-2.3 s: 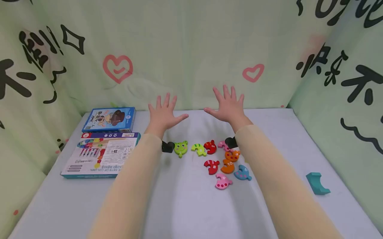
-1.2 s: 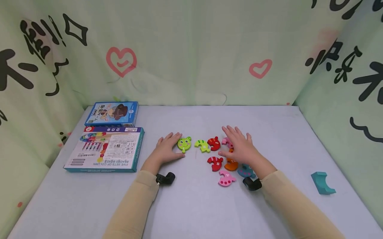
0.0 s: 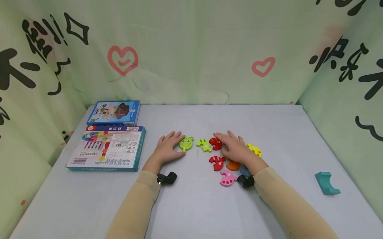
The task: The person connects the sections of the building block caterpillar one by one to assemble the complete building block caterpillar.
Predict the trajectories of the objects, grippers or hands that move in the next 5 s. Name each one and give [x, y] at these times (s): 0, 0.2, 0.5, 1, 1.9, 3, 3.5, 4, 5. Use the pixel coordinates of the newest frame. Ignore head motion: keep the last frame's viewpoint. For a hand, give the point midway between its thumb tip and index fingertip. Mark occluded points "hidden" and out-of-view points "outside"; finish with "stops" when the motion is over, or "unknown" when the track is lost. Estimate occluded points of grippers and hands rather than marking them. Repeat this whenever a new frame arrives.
red caterpillar segment: [215, 143] [215, 143] [216, 144] [217, 145] [193, 151] [189, 154] stops
right hand: [222, 143] [221, 143] [221, 144] [220, 145] [196, 150] [193, 152] stops

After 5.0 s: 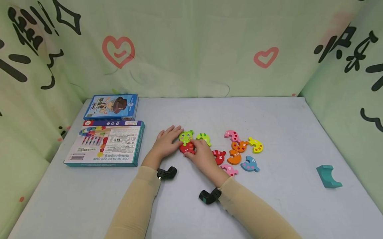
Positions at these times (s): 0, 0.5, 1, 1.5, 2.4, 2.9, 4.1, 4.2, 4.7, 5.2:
orange dotted caterpillar segment: [239, 146] [239, 146] [239, 146] [239, 146] [239, 146] [239, 147] [241, 144] [240, 143] [222, 144] [202, 150]
right hand: [192, 146] [192, 146] [192, 147] [201, 144] [244, 142] [246, 143] [246, 143] [246, 142] [228, 143] [208, 148]

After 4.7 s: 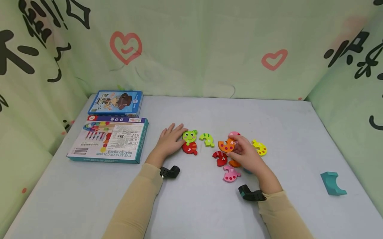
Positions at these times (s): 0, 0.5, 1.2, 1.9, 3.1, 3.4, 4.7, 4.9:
orange dotted caterpillar segment: [226, 145] [205, 151] [197, 154] stops
right hand: [231, 144] [211, 149] [202, 151] [201, 151] [207, 148] [227, 147] [232, 171] [232, 170]

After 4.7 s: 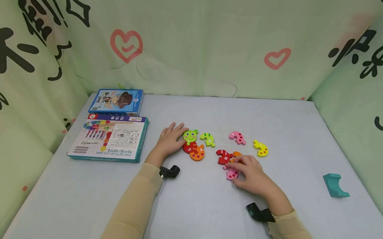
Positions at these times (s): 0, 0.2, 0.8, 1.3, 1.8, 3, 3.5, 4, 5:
pink dotted caterpillar segment: [232, 173] [232, 171] [230, 163] [208, 147] stops
green striped caterpillar segment: [208, 139] [208, 139] [208, 139] [208, 139] [208, 139] [208, 139] [206, 132] [205, 132] [213, 135]
right hand: [233, 172] [233, 170] [231, 163] [209, 147] [208, 145] [209, 144] [209, 132] [207, 132] [214, 133]

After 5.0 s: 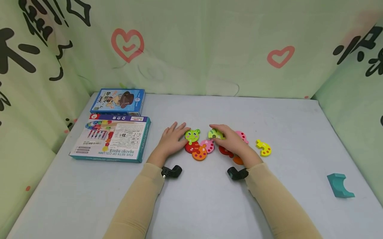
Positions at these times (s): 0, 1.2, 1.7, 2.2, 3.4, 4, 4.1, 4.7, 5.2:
blue caterpillar segment: [257, 167] [257, 167] [257, 167] [257, 167] [257, 165] [236, 145] [232, 143] [227, 145] [224, 147]
red striped caterpillar segment numbered 8: [225, 151] [225, 151] [225, 151] [225, 151] [225, 151] [225, 151] [225, 151] [229, 159] [232, 164]
right hand: [216, 132] [216, 138] [217, 138] [225, 134] [255, 160] [236, 143] [234, 141] [229, 142] [226, 146]

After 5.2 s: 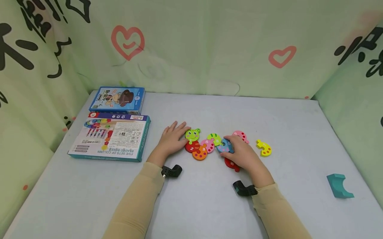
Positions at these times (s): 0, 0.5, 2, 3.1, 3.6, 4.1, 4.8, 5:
yellow dotted caterpillar segment: [264, 148] [264, 148] [264, 148] [265, 150] [264, 152] [250, 150] [231, 152] [231, 152]
right hand: [226, 145] [225, 145] [250, 159] [266, 149] [262, 147] [248, 147] [230, 149] [230, 150]

